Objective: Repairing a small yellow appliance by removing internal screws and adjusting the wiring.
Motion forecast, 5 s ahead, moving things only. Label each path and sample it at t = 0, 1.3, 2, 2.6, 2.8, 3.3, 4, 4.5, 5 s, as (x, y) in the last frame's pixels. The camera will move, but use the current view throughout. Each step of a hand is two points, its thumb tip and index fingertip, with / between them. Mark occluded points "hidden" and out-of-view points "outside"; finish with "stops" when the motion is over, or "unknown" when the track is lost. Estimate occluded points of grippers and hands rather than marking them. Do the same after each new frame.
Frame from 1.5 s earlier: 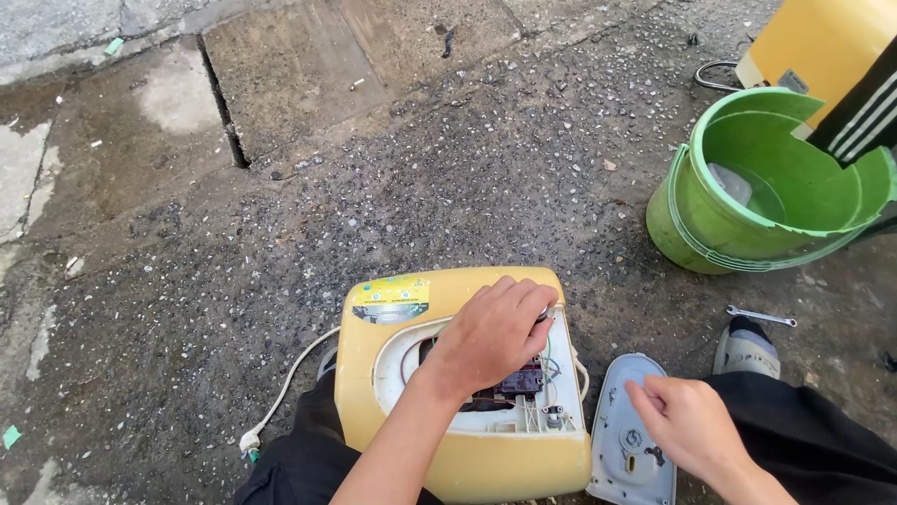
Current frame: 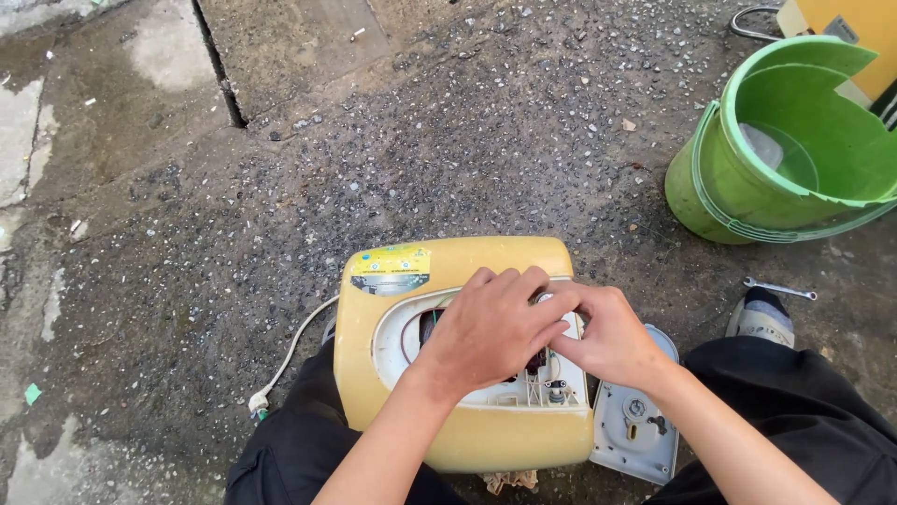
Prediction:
screwdriver with dark and orange handle: (544, 303) (551, 289) (547, 294) (560, 290) (551, 295) (533, 302) (542, 302) (546, 298) (555, 300)
left hand: (565, 320)/(569, 295) (545, 292)/(574, 257) (567, 307)/(547, 275) (566, 306)/(580, 258) (569, 308)/(560, 271) (562, 308)/(526, 285) (562, 300)/(529, 286) (562, 307)/(556, 281) (568, 314)/(558, 282)
right hand: (544, 324)/(534, 324) (548, 315)/(544, 304) (538, 320)/(545, 303) (541, 318)/(541, 304) (530, 320)/(536, 305) (562, 315)/(552, 301) (532, 327)/(545, 319) (525, 324)/(543, 308) (535, 317)/(549, 310)

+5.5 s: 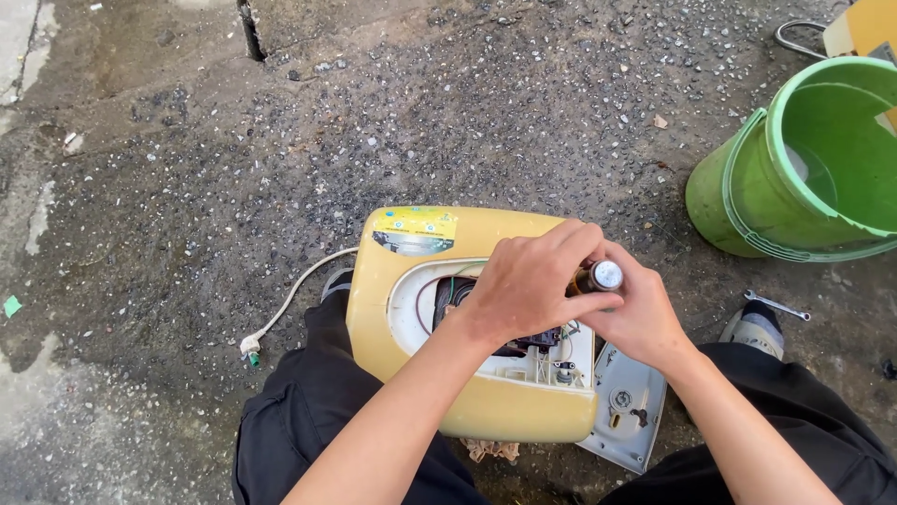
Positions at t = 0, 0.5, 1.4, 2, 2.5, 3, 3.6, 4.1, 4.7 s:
screwdriver with dark and orange handle: (593, 281) (596, 284) (592, 280) (582, 285) (582, 262) (583, 292) (578, 268) (558, 243) (517, 232)
left hand: (616, 297)/(598, 259) (615, 305)/(610, 261) (600, 296)/(620, 251) (610, 300)/(585, 265) (587, 275)/(616, 240) (639, 298)/(617, 294) (621, 273)/(620, 248) (600, 246)/(546, 241) (552, 237)/(507, 230)
right hand: (570, 307)/(585, 261) (574, 306)/(614, 216) (573, 304)/(620, 205) (580, 297)/(587, 229) (577, 301)/(567, 312) (637, 268)/(632, 277) (604, 254)/(614, 264) (540, 292)/(561, 301) (566, 290)/(566, 287)

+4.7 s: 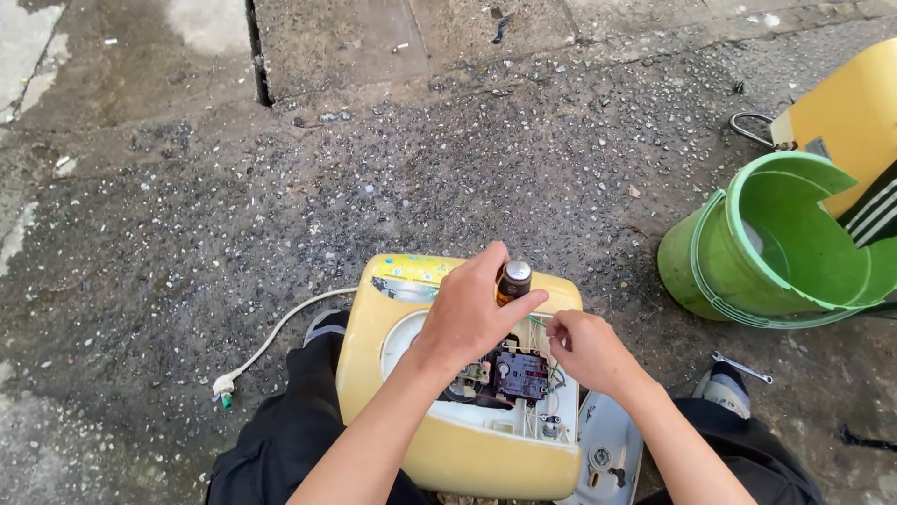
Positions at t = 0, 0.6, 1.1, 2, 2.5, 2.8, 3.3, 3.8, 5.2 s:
screwdriver with dark and orange handle: (513, 288) (518, 291) (523, 291) (506, 290) (495, 288) (501, 303) (481, 344) (395, 412) (429, 335)
dark thermostat module with wires: (521, 375) (521, 375) (521, 375) (521, 375) (521, 375) (521, 375) (521, 375) (523, 381) outside
left hand: (545, 294)/(503, 285) (548, 298)/(511, 289) (552, 303)/(509, 291) (536, 299)/(498, 287) (520, 299)/(484, 277) (519, 304)/(480, 284) (491, 327)/(451, 313) (372, 354)/(364, 375) (395, 311)/(387, 322)
right hand: (552, 342)/(551, 339) (539, 345)/(542, 364) (542, 342)/(548, 350) (528, 348)/(536, 341) (615, 372)/(613, 359) (614, 465)/(616, 463) (629, 437)/(628, 436) (545, 409)/(544, 362) outside

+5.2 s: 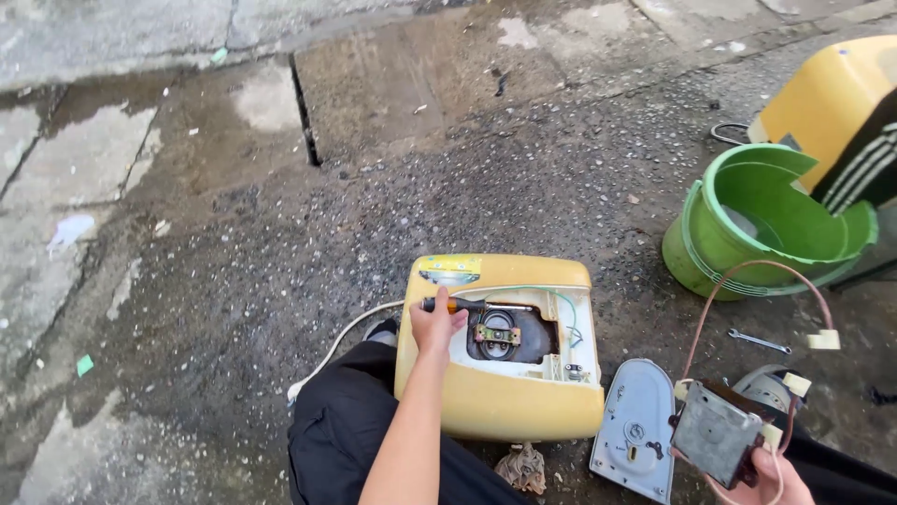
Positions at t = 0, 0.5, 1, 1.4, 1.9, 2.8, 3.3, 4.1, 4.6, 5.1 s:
screwdriver with dark and orange handle: (469, 304) (483, 314) stops
dark thermostat module with wires: (716, 433) (717, 443) (593, 453) (589, 446) (596, 449) (628, 466) (625, 472) (690, 481) (695, 413) (659, 383)
left hand: (442, 288)/(436, 301) (474, 315)/(447, 305) (595, 415)/(602, 413) (591, 405)/(585, 407) (595, 407)/(588, 407) (618, 429)/(610, 416) (588, 418)/(593, 418) (612, 481)/(670, 441) (384, 410)/(382, 373) (282, 457)/(290, 440)
right hand: (751, 446)/(731, 404) (752, 459)/(694, 416) (610, 454)/(584, 444) (613, 445)/(610, 412) (624, 438)/(620, 426) (666, 418)/(653, 410) (665, 444)/(655, 392) (663, 470)/(623, 421) (681, 426)/(687, 409) (654, 398)/(664, 399)

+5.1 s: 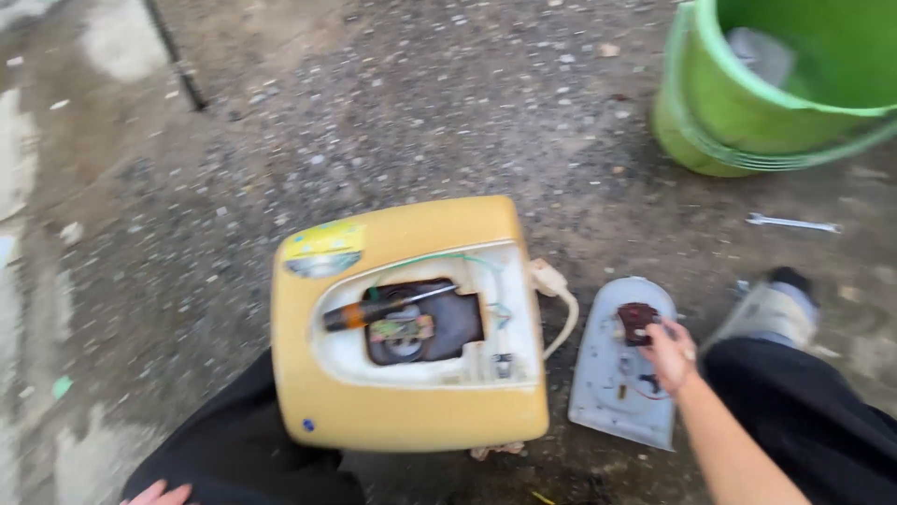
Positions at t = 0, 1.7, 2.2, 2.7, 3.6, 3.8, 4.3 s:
screwdriver with dark and orange handle: (381, 307) hidden (807, 428) (851, 337) (602, 349) (598, 353) (613, 339)
dark thermostat module with wires: (638, 324) (614, 344) stops

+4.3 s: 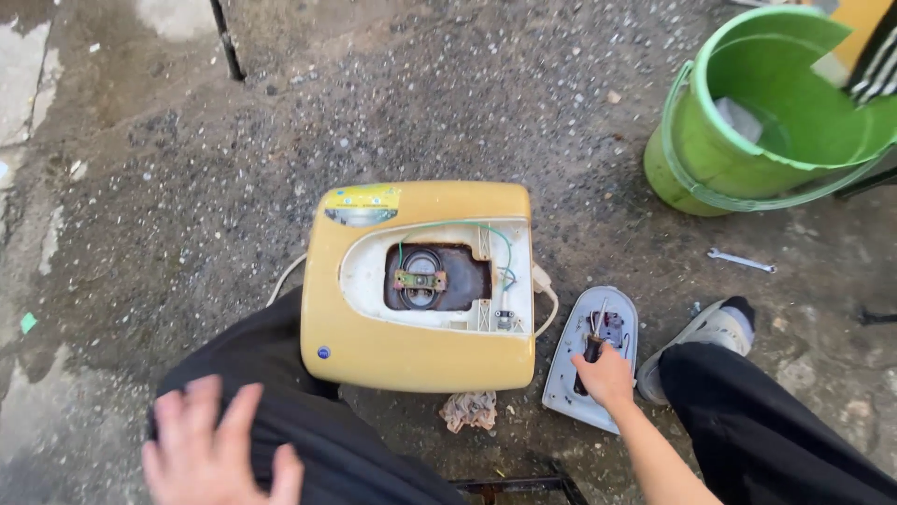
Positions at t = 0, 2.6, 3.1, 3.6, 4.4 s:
screwdriver with dark and orange handle: (593, 346) hidden hidden hidden (542, 301)
left hand: (294, 448)/(261, 390) (495, 311)/(499, 282) (519, 283)/(520, 271) (513, 304)/(530, 301) (534, 300)/(542, 279)

